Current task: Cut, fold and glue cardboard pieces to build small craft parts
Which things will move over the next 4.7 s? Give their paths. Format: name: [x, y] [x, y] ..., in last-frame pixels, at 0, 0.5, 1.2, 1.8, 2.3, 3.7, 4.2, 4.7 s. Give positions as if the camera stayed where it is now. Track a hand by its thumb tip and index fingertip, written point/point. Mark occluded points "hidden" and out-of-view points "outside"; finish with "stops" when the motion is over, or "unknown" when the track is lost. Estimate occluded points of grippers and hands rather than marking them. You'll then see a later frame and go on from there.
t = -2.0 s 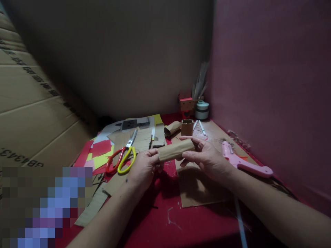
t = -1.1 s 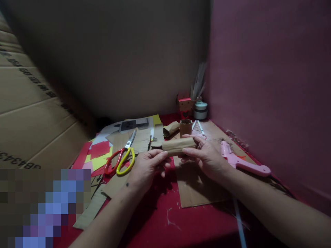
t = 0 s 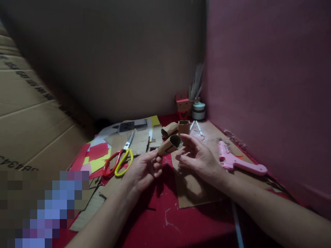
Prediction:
rolled cardboard tube: [169, 145] [174, 149] [188, 141] [185, 145] [187, 145] [199, 166] stops
left hand: [159, 152]/[161, 152] [165, 152]/[168, 154] [166, 156]/[164, 157] [169, 159]/[166, 157] [168, 158]/[165, 156] [163, 158]/[164, 159] [168, 159]/[169, 165] [193, 178]/[196, 199]
right hand: [177, 157]/[179, 136] [176, 161]/[178, 132] [181, 140]/[183, 128] [176, 152]/[183, 132] [182, 149]/[184, 133] unknown

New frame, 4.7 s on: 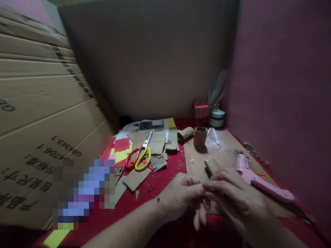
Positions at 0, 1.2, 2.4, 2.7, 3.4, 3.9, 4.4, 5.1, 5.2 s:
rolled cardboard tube: [213, 169] [213, 169] [213, 169] [213, 169] [221, 179] [199, 158] [188, 156] [181, 122] [183, 126]
red and yellow scissors: [142, 153] [146, 149] [121, 143] stops
small flat cardboard piece: hidden [157, 144] [158, 144] [154, 139] [140, 144] stops
left hand: [210, 185]/[211, 205] [145, 155]/[142, 151] [159, 146]/[148, 139] [154, 139]/[152, 138] [208, 173]/[225, 168] [197, 169]/[195, 161] [190, 150]/[190, 149] [167, 141]/[167, 139] [169, 141]/[168, 139]
right hand: [213, 192]/[205, 192] [226, 188]/[216, 179] [217, 145]/[211, 153] [218, 140]/[216, 146] [233, 131]/[228, 136] [205, 150]/[202, 145] [196, 165]/[189, 149] [185, 130]/[184, 116] [186, 133]/[186, 121]

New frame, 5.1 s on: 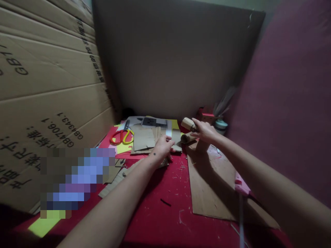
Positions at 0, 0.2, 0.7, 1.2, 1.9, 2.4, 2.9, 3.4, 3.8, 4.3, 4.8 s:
rolled cardboard tube: [190, 125] [189, 129] [191, 132] [203, 143] stops
squarish cardboard tube: [203, 145] [203, 145] [203, 145] [205, 153] [209, 168] [208, 152] stops
creased cardboard sheet: [157, 136] [157, 136] [157, 136] [157, 136] [157, 136] [157, 136] [157, 136] [157, 137] [152, 133] [173, 117] [173, 139]
left hand: [174, 140]/[172, 138] [175, 141]/[173, 139] [175, 142]/[173, 139] [187, 155]/[187, 155] [221, 188]/[216, 156] [207, 159]/[205, 143] [145, 155]/[150, 141] [144, 147]/[142, 147] [146, 150]/[141, 148] [141, 145]/[145, 139] [172, 146]/[172, 139]
right hand: [191, 134]/[192, 120] [191, 136]/[192, 125] [191, 139]/[195, 132] [193, 145]/[196, 153] [232, 146]/[226, 136] unknown

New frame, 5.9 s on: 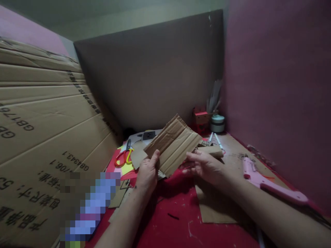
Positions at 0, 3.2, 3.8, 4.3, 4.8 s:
red and yellow scissors: [125, 155] [171, 192] [173, 186] stops
creased cardboard sheet: [173, 145] [201, 131] [196, 134] [195, 135] [194, 137]
left hand: [162, 150]/[164, 149] [175, 192]/[175, 185] unknown
right hand: [187, 154]/[182, 154] [203, 138]/[204, 132] [199, 141]/[199, 136] [198, 143]/[200, 138] [197, 144]/[198, 140]

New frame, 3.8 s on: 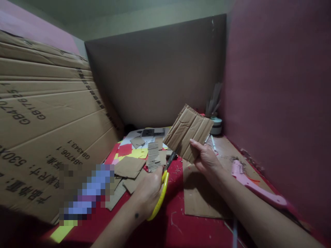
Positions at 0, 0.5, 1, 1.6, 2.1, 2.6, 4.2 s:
red and yellow scissors: [161, 179] [164, 175] [165, 178] [168, 175] [170, 171] [171, 170] [172, 166]
creased cardboard sheet: [188, 134] [187, 135] [186, 137] [186, 137] [185, 137] [185, 137] [183, 139]
right hand: [190, 141]/[191, 136] [189, 143]/[192, 138] [188, 144]/[191, 140] [188, 144]/[192, 141] [187, 145]/[189, 140] [187, 145]/[189, 140] [185, 147]/[188, 142]

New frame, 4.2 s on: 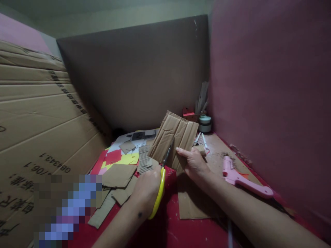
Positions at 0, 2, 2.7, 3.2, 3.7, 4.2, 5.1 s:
red and yellow scissors: [162, 171] [161, 177] [162, 176] [163, 175] [162, 171] [165, 165] [151, 157]
creased cardboard sheet: [174, 141] [172, 151] [172, 155] [172, 159] [169, 160] [173, 158] [169, 161]
left hand: [159, 177]/[163, 178] [159, 173]/[165, 186] unknown
right hand: [175, 150]/[179, 144] [178, 145]/[180, 141] [181, 139]/[183, 138] [179, 144]/[182, 142] [177, 146]/[179, 144] [180, 143]/[183, 141] [177, 141]/[178, 141]

